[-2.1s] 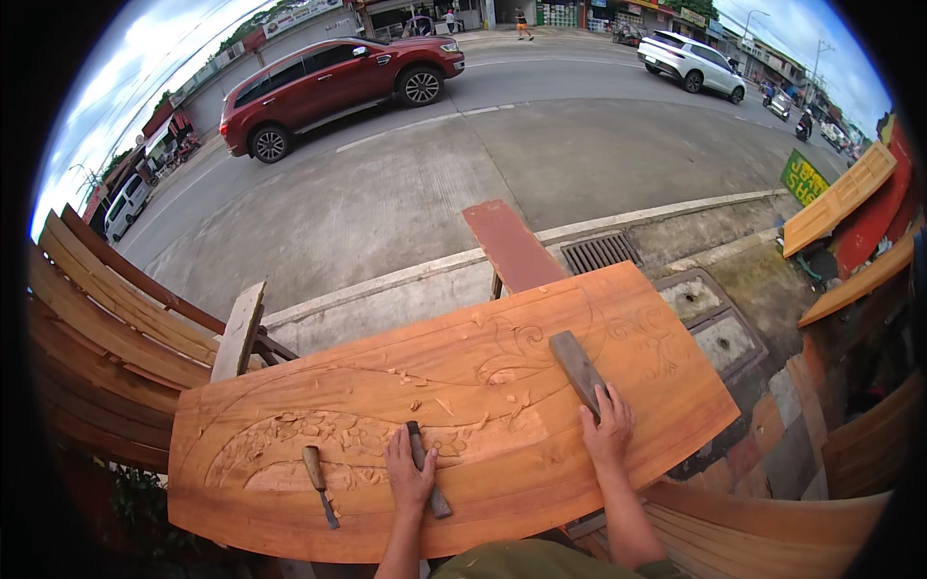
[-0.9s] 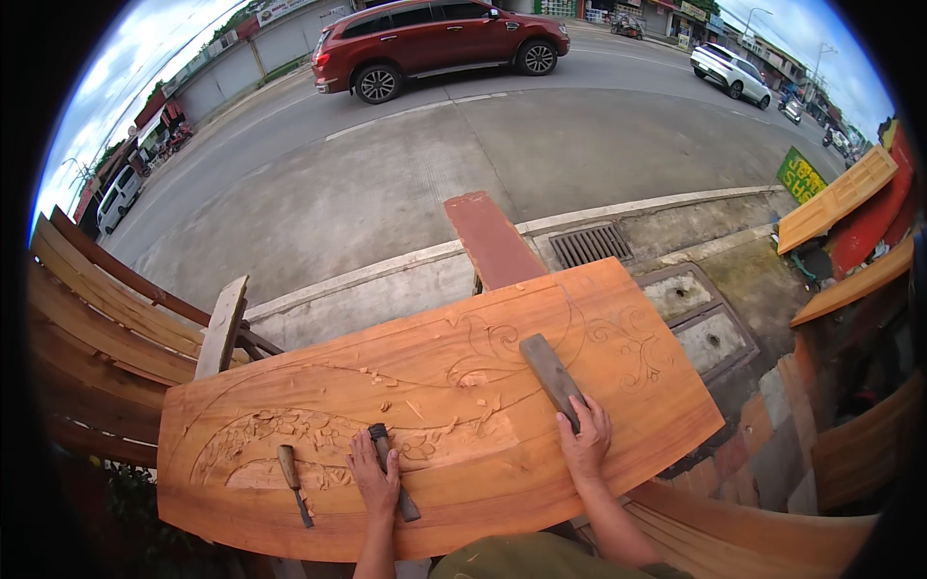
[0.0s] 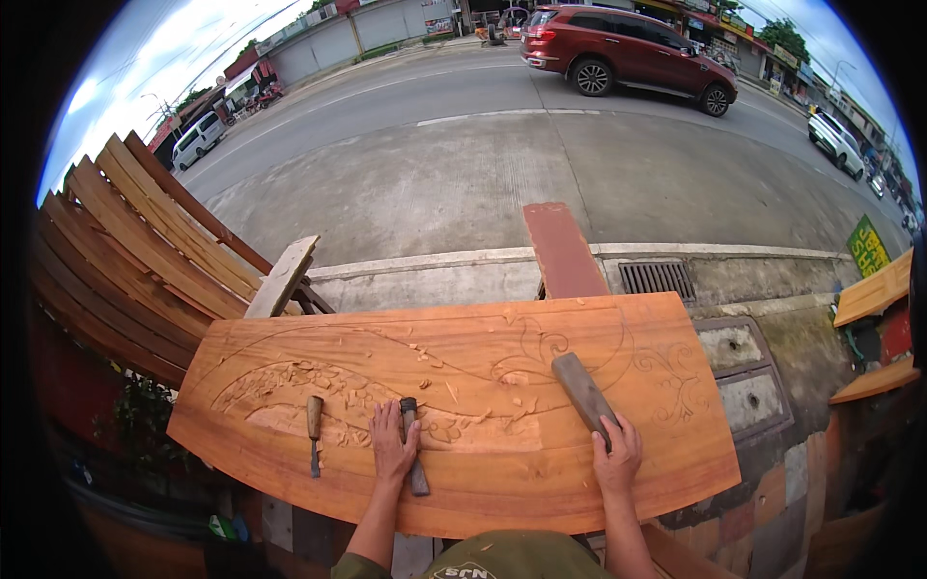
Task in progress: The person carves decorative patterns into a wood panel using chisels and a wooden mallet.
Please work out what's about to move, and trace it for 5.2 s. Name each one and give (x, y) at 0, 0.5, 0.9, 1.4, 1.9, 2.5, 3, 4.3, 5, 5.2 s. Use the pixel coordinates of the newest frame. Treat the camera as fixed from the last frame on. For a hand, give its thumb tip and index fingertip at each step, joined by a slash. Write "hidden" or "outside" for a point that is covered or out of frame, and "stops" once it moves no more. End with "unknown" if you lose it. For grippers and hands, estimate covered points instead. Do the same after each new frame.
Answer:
wide chisel with black-wrapped handle end: (413, 444) (413, 444) (413, 444) (413, 444) (413, 444) (413, 444) (415, 443) (482, 410) (519, 326) (527, 323)
wooden block mallet: (585, 395) (585, 395) (585, 395) (585, 395) (585, 395) (585, 395) (581, 395) (635, 402) stops
left hand: (416, 424)/(394, 403) (412, 422)/(392, 403) (410, 424)/(393, 405) (409, 423)/(392, 405) (408, 424)/(395, 407) (409, 425)/(396, 408) (427, 414)/(407, 397) (497, 413)/(483, 397) (508, 285)/(525, 297) (516, 284)/(532, 295)
right hand: (597, 436)/(606, 419) (598, 437)/(608, 419) (597, 438)/(607, 421) (597, 437)/(607, 421) (598, 438)/(607, 422) (597, 438)/(607, 419) (588, 444)/(611, 407) (603, 454)/(618, 441) stops

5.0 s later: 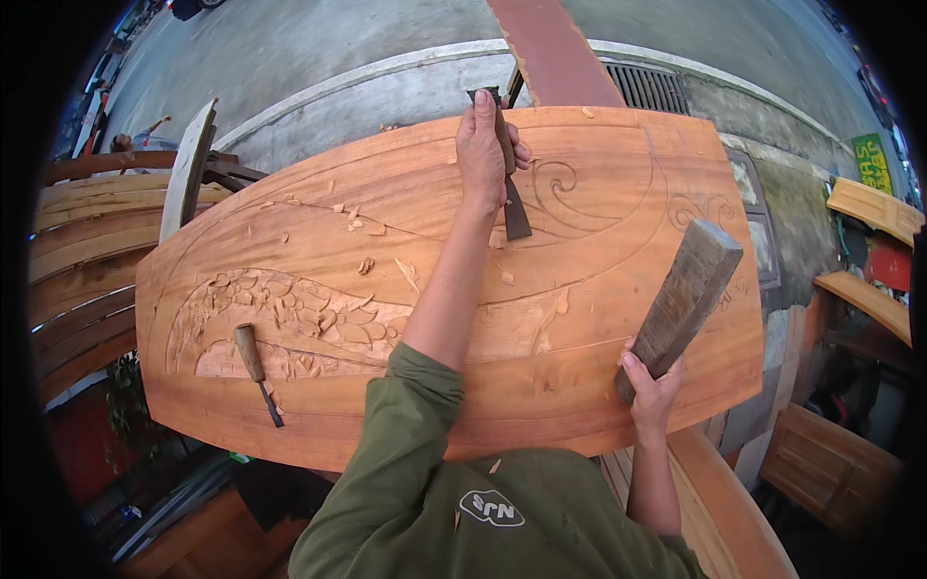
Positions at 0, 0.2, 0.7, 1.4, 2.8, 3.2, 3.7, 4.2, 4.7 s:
wide chisel with black-wrapped handle end: (504, 162) (515, 154) (521, 160) (525, 160) (526, 167) (522, 166) (525, 169) (531, 173) (519, 157)
wooden block mallet: (681, 307) (686, 309) (699, 216) (594, 22) (605, 26) (603, 41) (553, 76) (618, 41) (676, 34)
left hand: (477, 93)/(507, 108) (489, 89)/(516, 104) (518, 90)/(533, 107) (536, 103)/(534, 118) (532, 107)/(534, 123) (536, 106)/(538, 122) (539, 110)/(540, 127) (541, 109)/(543, 126) (516, 94)/(519, 112)
right hand: (625, 355)/(645, 337) (629, 358)/(646, 342) (656, 269)/(673, 247) (591, 81)/(586, 27) (590, 63)/(578, 13) (600, 77)/(590, 31) (609, 117)/(574, 62) (617, 83)/(607, 34) (638, 24)/outside

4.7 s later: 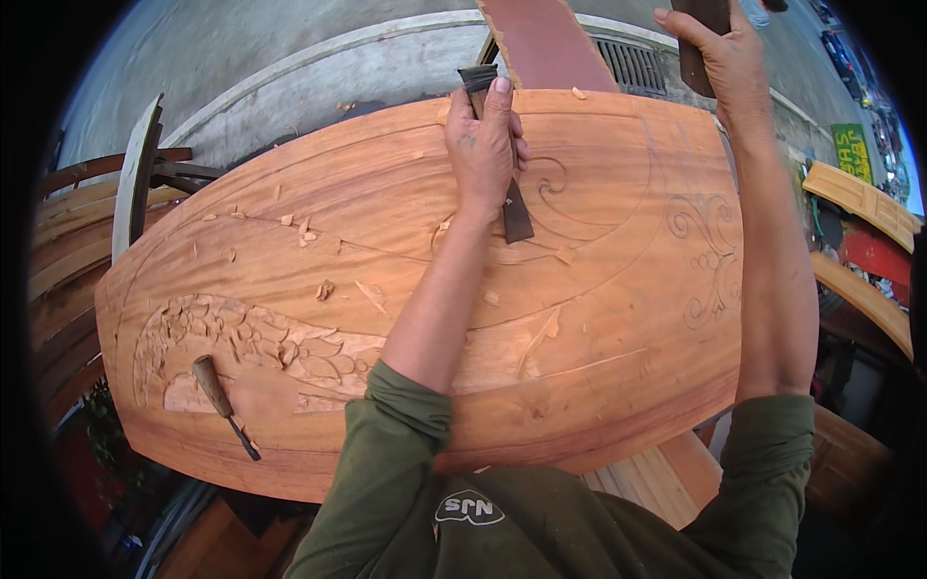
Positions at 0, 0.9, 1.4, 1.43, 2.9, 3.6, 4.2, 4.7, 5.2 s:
wide chisel with black-wrapped handle end: (503, 156) (514, 159) (522, 167) (525, 166) (524, 166) (539, 174) (499, 161) (502, 160) (505, 166)
wooden block mallet: (701, 22) (548, 44) outside outside (681, 37) (576, 77) (634, 55) (643, 20) (539, 68)
left hand: (500, 77)/(501, 98) (534, 94)/(529, 112) (546, 98)/(540, 119) (546, 97)/(540, 119) (532, 90)/(531, 109) (563, 103)/(552, 121) (514, 83)/(515, 104) (518, 85)/(518, 102) (527, 91)/(521, 109)
right hand: (663, 5)/outside (635, 93)/(571, 25) (622, 46)/outside (621, 36)/outside (655, 54)/(666, 15) (642, 133)/(602, 58) (626, 111)/(633, 37) (619, 55)/(623, 0) (607, 101)/(575, 33)

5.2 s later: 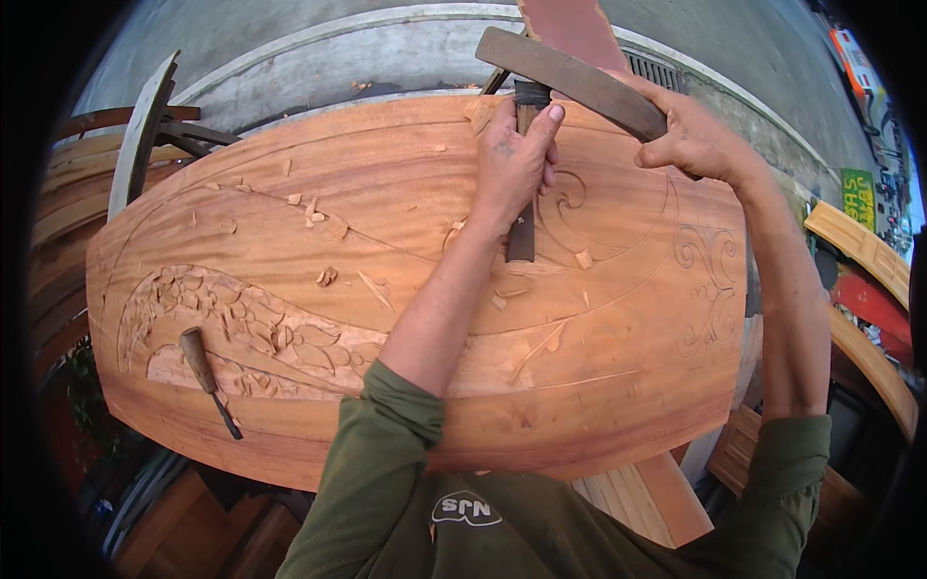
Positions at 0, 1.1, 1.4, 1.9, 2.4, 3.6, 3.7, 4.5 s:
wide chisel with black-wrapped handle end: (527, 172) (532, 179) (534, 183) (521, 162) (544, 175) (465, 155) (473, 157) (497, 163)
wooden block mallet: (577, 78) (569, 78) (573, 82) (720, 60) (597, 83) (676, 223) (678, 224) (766, 181)
left hand: (563, 101)/(552, 117) (567, 112)/(554, 127) (568, 108)/(563, 126) (534, 85)/(537, 99) (581, 108)/(568, 120) (473, 64)/(488, 83) (475, 66)/(490, 84) (524, 83)/(531, 102)
right hand: (639, 123)/(617, 48) (635, 147)/(596, 72) (637, 145)/(606, 56) (684, 75)/(695, 37) (656, 137)/(641, 53) (628, 281)/(654, 236) (629, 283)/(653, 242) (689, 251)/(731, 219)

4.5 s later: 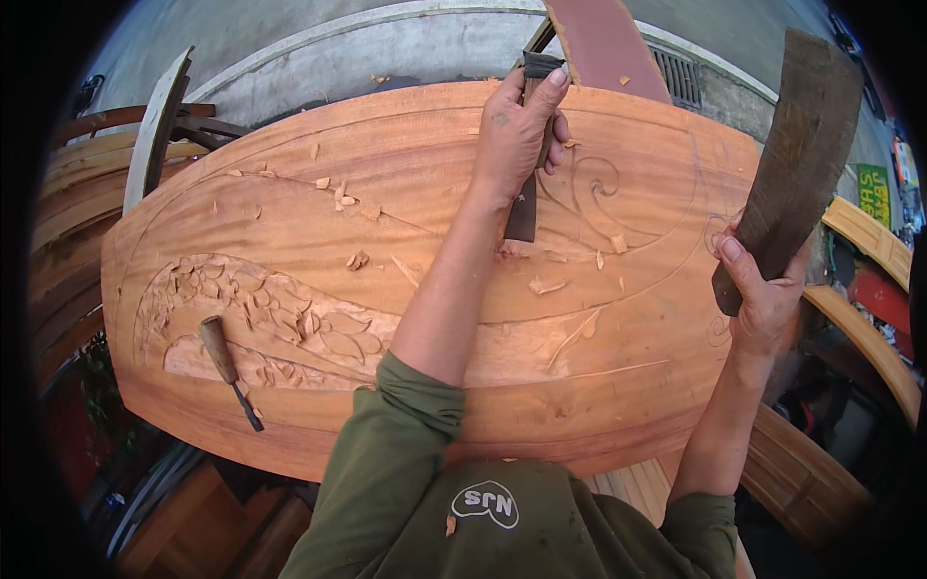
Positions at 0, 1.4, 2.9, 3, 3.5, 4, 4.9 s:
wooden block mallet: (794, 171) (598, 71) (728, 45) (743, 43) (705, 49) (643, 55) (700, 29)
left hand: (560, 71)/(564, 91) (586, 92)/(580, 103) (534, 61)/(556, 83) (546, 65)/(566, 84) (594, 92)/(595, 107) (595, 100)/(586, 114) (575, 79)/(584, 96)
right hand: (723, 240)/(761, 208) (647, 150)/(623, 72) (694, 81)/(712, 35) (705, 76)/(721, 42) (689, 109)/(695, 40) (665, 95)/(678, 41) (672, 66)/(688, 23)

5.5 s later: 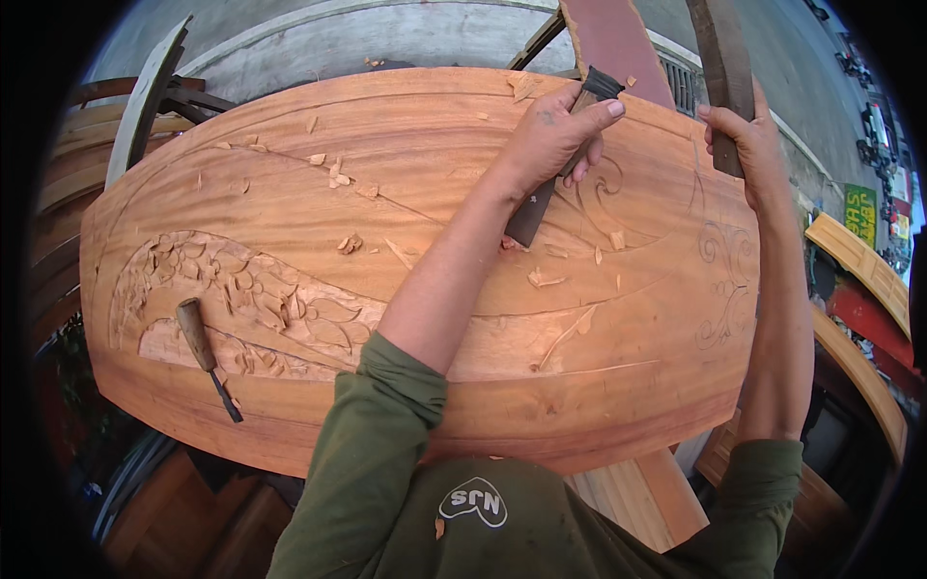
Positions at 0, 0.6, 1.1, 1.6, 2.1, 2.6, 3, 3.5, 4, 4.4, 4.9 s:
wide chisel with black-wrapped handle end: (561, 159) (548, 163) (548, 158) (504, 145) (488, 265) (441, 357) (495, 259) (501, 226) (398, 293) stops
wooden block mallet: (726, 65) (636, 58) (609, 62) (731, 313) (719, 343) (717, 328) (715, 327) (712, 336) (710, 328) stops
left hand: (626, 105)/(612, 118) (609, 99)/(594, 112) (599, 93)/(592, 104) (571, 106)/(563, 101) (536, 271)/(548, 229) (487, 355)/(499, 323) (543, 257)/(557, 236) (542, 226)/(553, 209) (460, 287)/(455, 249) (464, 288)/(447, 256) (460, 281)/(433, 248)
right hand: (694, 118)/(712, 65) (673, 143)/(655, 62) (653, 148)/(641, 65) (679, 336)/(700, 321) (673, 354)/(685, 343) (674, 340)/(687, 324) (676, 336)/(688, 320) (672, 349)/(683, 337) (672, 339)/(686, 324) (677, 337)/(683, 318) (675, 341)/(680, 319)

